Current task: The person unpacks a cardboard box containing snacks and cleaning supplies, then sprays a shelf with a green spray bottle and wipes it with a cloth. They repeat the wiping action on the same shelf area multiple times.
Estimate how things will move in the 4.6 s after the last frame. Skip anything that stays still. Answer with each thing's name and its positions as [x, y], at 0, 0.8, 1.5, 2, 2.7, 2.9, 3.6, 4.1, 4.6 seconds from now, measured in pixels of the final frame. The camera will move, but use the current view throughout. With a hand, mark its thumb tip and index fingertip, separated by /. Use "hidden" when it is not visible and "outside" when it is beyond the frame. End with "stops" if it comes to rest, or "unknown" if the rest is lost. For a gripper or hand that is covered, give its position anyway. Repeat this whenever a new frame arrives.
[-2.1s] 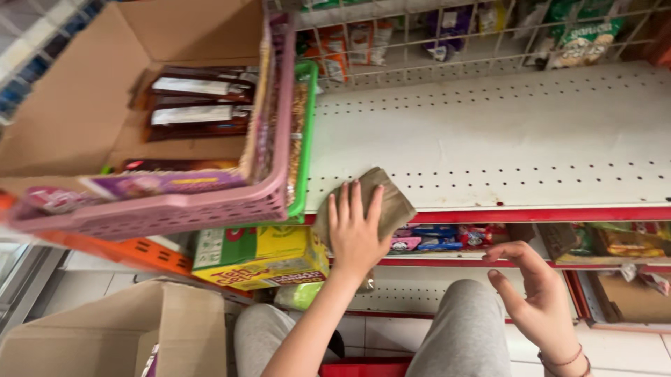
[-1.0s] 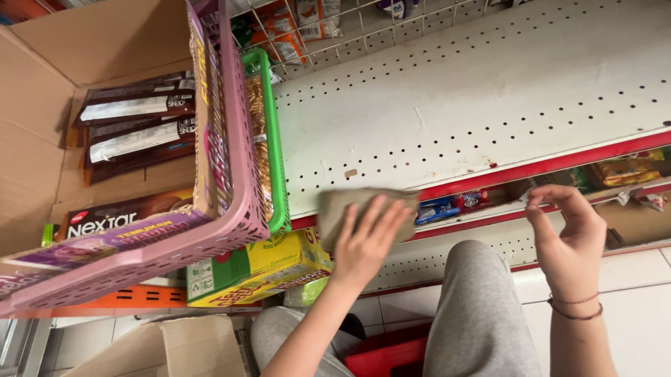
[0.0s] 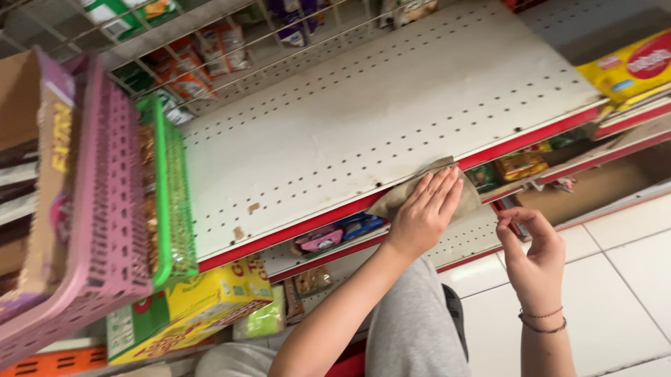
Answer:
olive-brown cloth: [428, 195] [571, 138] [355, 190] [413, 171] [339, 189] [297, 208] [328, 197] [431, 147] [392, 159]
left hand: [447, 202]/[457, 177] [604, 148]/[640, 116] [374, 212]/[366, 172] [427, 182]/[443, 152] [339, 206]/[355, 174] [313, 221]/[311, 199] [337, 211]/[355, 192] [444, 158]/[458, 136] [408, 169]/[411, 145]
right hand: [500, 227]/[501, 220] [582, 229]/[585, 221] [533, 203]/[534, 195] [496, 186]/[500, 176] [391, 202]/[389, 191] [400, 196]/[399, 187] [452, 179]/[454, 171] [509, 157]/[516, 145] [551, 140]/[562, 121]

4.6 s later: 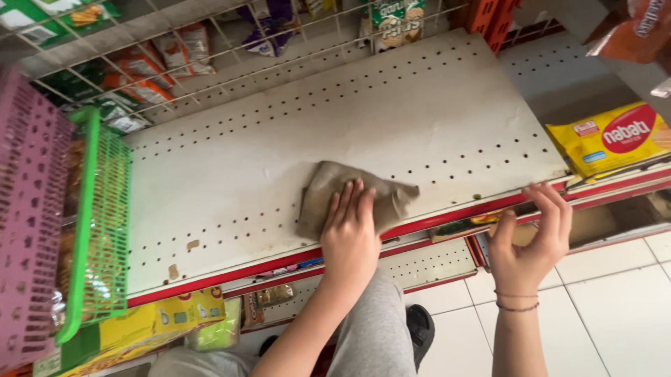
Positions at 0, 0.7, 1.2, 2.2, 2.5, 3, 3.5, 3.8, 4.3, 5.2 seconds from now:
olive-brown cloth: [351, 201] [468, 192] [517, 184] [261, 269] [180, 300] outside outside outside stops
left hand: [367, 214]/[371, 190] [472, 225]/[499, 204] [534, 213]/[564, 190] [254, 291]/[258, 270] [175, 328]/[163, 306] outside outside outside outside outside
right hand: [512, 210]/[525, 194] [569, 225]/[595, 205] [570, 252]/[597, 237] [289, 313]/[283, 294] [229, 334]/[217, 314] outside outside outside outside outside/[117, 351]

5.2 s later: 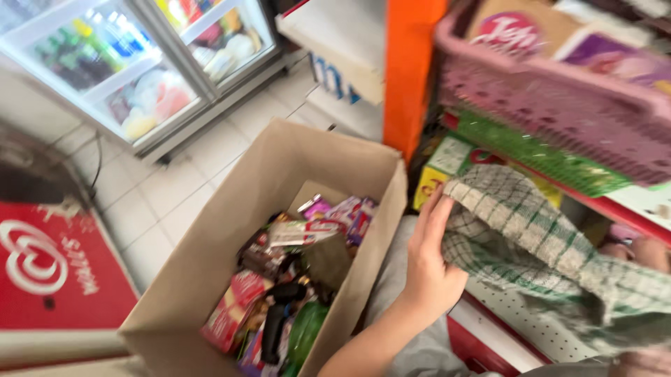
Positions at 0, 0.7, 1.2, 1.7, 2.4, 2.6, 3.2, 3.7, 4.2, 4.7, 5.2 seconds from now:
green checkered cloth: [545, 251] [641, 331] [651, 216] outside outside outside outside outside outside outside outside
left hand: [467, 245]/[449, 198] [628, 372]/[666, 304] [657, 248]/outside outside outside outside outside outside outside outside outside
right hand: [613, 261]/[603, 227] [641, 342]/[645, 322] outside outside outside outside outside outside outside outside outside

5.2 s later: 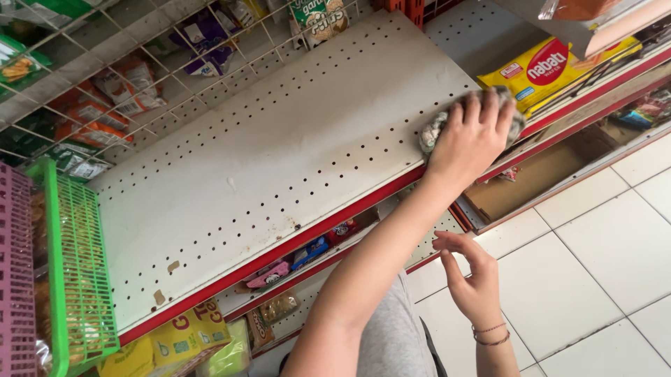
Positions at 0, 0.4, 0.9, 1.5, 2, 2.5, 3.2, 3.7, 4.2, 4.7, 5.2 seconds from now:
green checkered cloth: [472, 126] [404, 174] [244, 265] [214, 268] [171, 287] [238, 259] [212, 254] [191, 281] [243, 255] [164, 304] outside
left hand: [494, 125]/[503, 98] [427, 192]/[443, 165] [281, 259]/[293, 241] [234, 243]/[216, 234] [199, 266]/[177, 250] [261, 250]/[253, 221] [247, 238]/[224, 211] [229, 269]/[217, 247] [281, 246]/[267, 223] [215, 287]/[188, 273] outside/[139, 376]
right hand: [444, 251]/[438, 235] [427, 264]/[418, 248] [336, 267]/[322, 254] [314, 249]/[298, 229] [281, 240]/[272, 205] [275, 247]/[276, 199] [269, 255]/[282, 198] [271, 255]/[279, 200] [280, 248]/[279, 200] [279, 238]/[269, 197] outside/[204, 313]

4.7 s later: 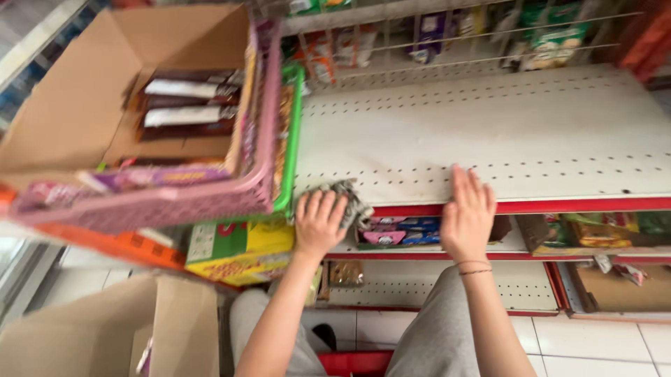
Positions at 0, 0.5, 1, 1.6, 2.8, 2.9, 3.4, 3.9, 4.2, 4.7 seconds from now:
green checkered cloth: [332, 205] [331, 263] outside outside hidden hidden hidden hidden hidden hidden
purple-fronted cardboard box of snack bars: [147, 110] [147, 110] hidden hidden [153, 104] [152, 102] [140, 58] [240, 64] [461, 104] [629, 186]
left hand: [356, 218]/[350, 194] [331, 265]/[318, 240] outside outside [63, 184]/[36, 173] [53, 182]/[23, 172] [29, 179]/outside [106, 198]/[10, 172] [333, 251]/[291, 225] [507, 234]/[521, 202]
right hand: [453, 199]/[462, 164] [371, 264]/[381, 221] [165, 360]/[157, 333] [128, 367]/[120, 351] [243, 163]/[249, 154] [239, 147]/[245, 143] [251, 102]/[265, 102] [461, 133]/[447, 138] outside outside

